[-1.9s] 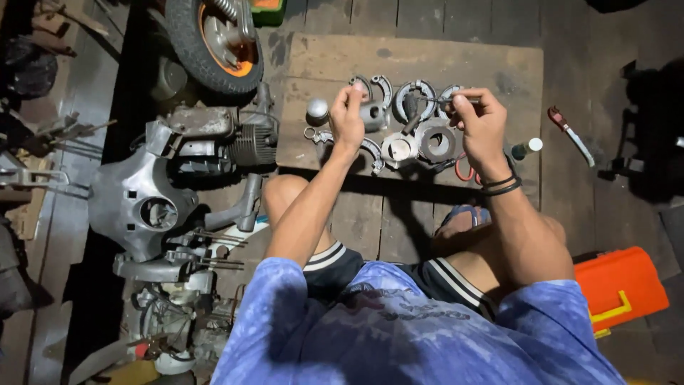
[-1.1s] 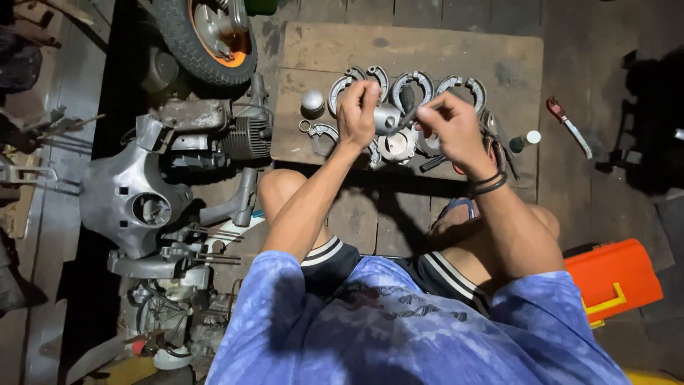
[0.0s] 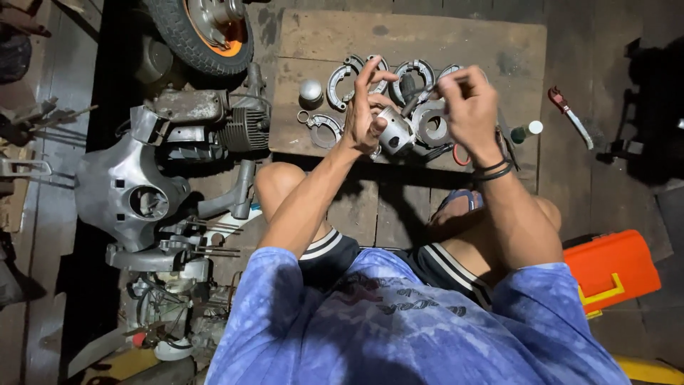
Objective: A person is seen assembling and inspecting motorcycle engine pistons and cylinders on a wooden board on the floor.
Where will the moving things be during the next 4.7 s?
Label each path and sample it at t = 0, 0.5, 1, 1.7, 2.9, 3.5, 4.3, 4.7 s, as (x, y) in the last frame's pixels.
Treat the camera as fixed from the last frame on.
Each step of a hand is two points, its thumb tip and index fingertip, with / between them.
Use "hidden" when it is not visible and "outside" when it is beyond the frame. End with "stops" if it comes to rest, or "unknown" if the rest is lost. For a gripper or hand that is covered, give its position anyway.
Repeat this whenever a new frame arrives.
silver metal piston: (393, 130) (397, 133) (401, 126) (420, 86) (381, 95) (383, 101) (398, 106) (399, 106)
small thin dark brush: (421, 97) (414, 104) (417, 105) hidden (416, 103) (436, 70) (432, 99) (430, 83)
left hand: (383, 120)/(374, 58) (387, 123)/(369, 53) (397, 98)/(368, 56) (400, 86)/(401, 79) (363, 76)/(377, 66) (372, 82)/(388, 69) (411, 124)/(406, 86) (412, 121)/(405, 83)
right hand: (444, 82)/(445, 85) (429, 92)/(429, 96) (425, 102)/(419, 91) (413, 104)/(438, 74) (427, 102)/(426, 96) (456, 70)/(457, 70) (434, 96)/(430, 93) (442, 78)/(442, 80)

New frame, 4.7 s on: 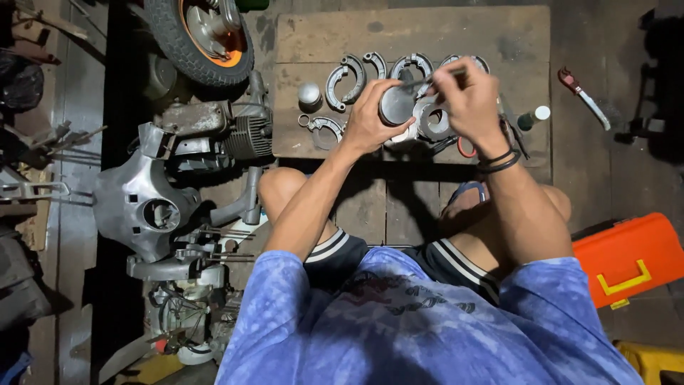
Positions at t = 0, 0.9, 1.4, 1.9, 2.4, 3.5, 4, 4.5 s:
small thin dark brush: (425, 81) (419, 97) (423, 97) (417, 105) (421, 98) (429, 104) (445, 85) (426, 107)
right hand: (437, 75)/(437, 76) (428, 88)/(426, 94) (426, 86)/(426, 90) (417, 106)/(416, 106) (425, 93)/(419, 90) (429, 111)/(427, 106) (447, 85)/(445, 79) (432, 107)/(431, 104)

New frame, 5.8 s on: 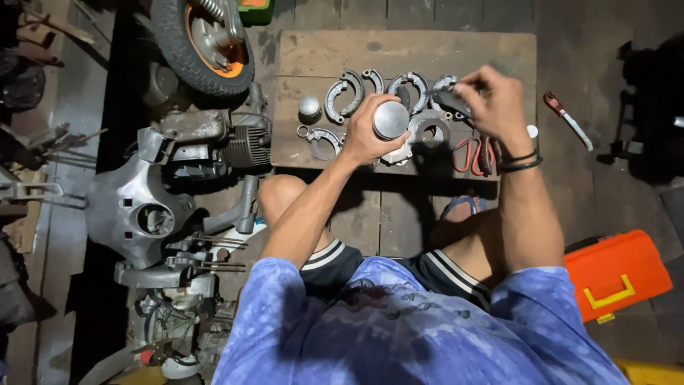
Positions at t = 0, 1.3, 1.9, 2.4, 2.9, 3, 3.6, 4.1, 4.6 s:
silver metal piston: (390, 120) (385, 114) (385, 116) (386, 122) (390, 122) (392, 123) (395, 130) (395, 132) (383, 115)
small thin dark brush: (451, 92) (412, 114) (406, 157) (422, 134) (435, 116) (439, 115) (440, 115) (435, 115) (434, 115)
left hand: (405, 133)/(396, 101) (403, 125)/(385, 90) (400, 129)/(387, 93) (412, 136)/(384, 102) (409, 140)/(386, 93) (405, 137)/(387, 93) (414, 140)/(389, 106) (419, 149)/(397, 106) (406, 130)/(387, 98)
right hand: (458, 88)/(463, 85) (416, 125)/(412, 108) (405, 132)/(384, 111) (426, 105)/(419, 84) (412, 115)/(397, 103) (413, 111)/(400, 100) (413, 111)/(400, 100) (409, 114)/(395, 113) (406, 115)/(395, 109)

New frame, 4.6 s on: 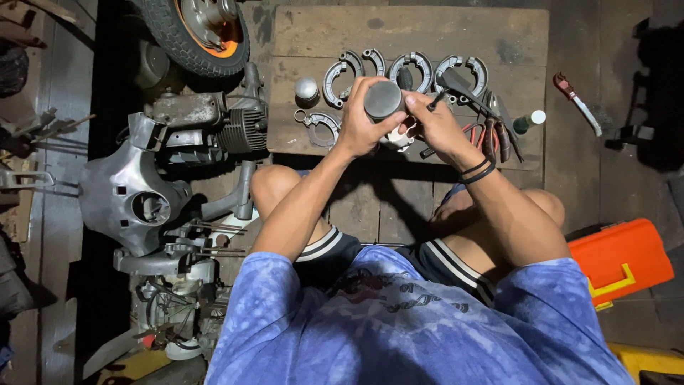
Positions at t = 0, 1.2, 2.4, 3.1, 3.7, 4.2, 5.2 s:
silver metal piston: (384, 101) (407, 104) (406, 101) (405, 102) (405, 102) (405, 101) (408, 96)
small thin dark brush: (437, 101) hidden (453, 112) (448, 122) stops
left hand: (407, 117)/(388, 82) (392, 134)/(400, 76) (394, 121)/(395, 83) stops
right hand: (408, 100)/(396, 93) (431, 89)/(408, 108) (424, 99)/(412, 81) (423, 102)/(413, 83) (421, 103)/(412, 83) (420, 106)/(410, 86) (421, 100)/(421, 72)

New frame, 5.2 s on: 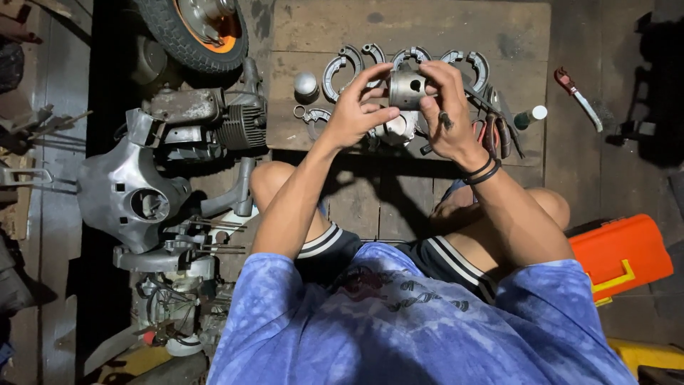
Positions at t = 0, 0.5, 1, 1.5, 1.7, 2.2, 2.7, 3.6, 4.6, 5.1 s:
small thin dark brush: (445, 120) (451, 114) (453, 108) (442, 119) (456, 104) (458, 100) (457, 101) (458, 100) (456, 100) (450, 105)
left hand: (395, 117)/(390, 68) (398, 124)/(392, 68) (396, 117)/(391, 76) (385, 99)/(391, 95) (383, 96)/(385, 67) (394, 125)/(399, 72) stops
right hand: (421, 96)/(421, 67) (428, 92)/(423, 68) (427, 91)/(420, 68) (416, 101)/(412, 76) (430, 87)/(423, 64) (433, 87)/(421, 70) (429, 89)/(419, 70) (431, 87)/(420, 71) (429, 88)/(420, 71) (425, 91)/(417, 71)

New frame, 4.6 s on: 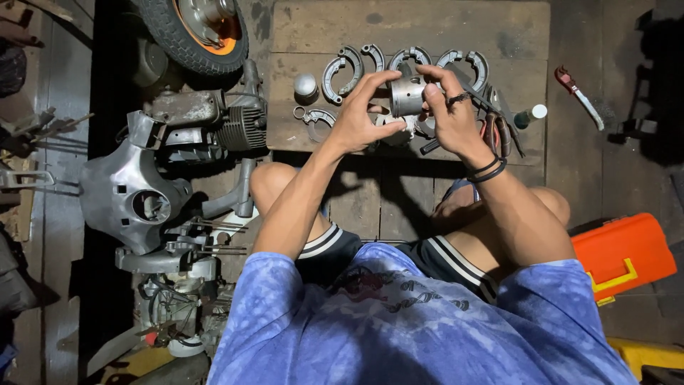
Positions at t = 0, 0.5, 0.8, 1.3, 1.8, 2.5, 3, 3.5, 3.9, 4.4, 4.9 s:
small thin dark brush: (456, 99) (450, 104) (448, 107) (451, 108) (446, 112) (440, 118) (452, 110) (451, 111) (447, 119) stops
left hand: (399, 128)/(397, 75) (397, 124)/(393, 73) (396, 114)/(391, 72) (394, 112)/(393, 77) (392, 120)/(391, 82) (390, 113)/(387, 69) (393, 126)/(400, 86) (402, 128)/(398, 75) (400, 128)/(395, 83) (401, 128)/(396, 82) (404, 136)/(397, 79)
right hand: (429, 87)/(420, 70) (425, 91)/(417, 71) (423, 91)/(416, 71) (425, 92)/(421, 69) (419, 96)/(416, 73) (416, 99)/(417, 71) (427, 92)/(423, 63) stops

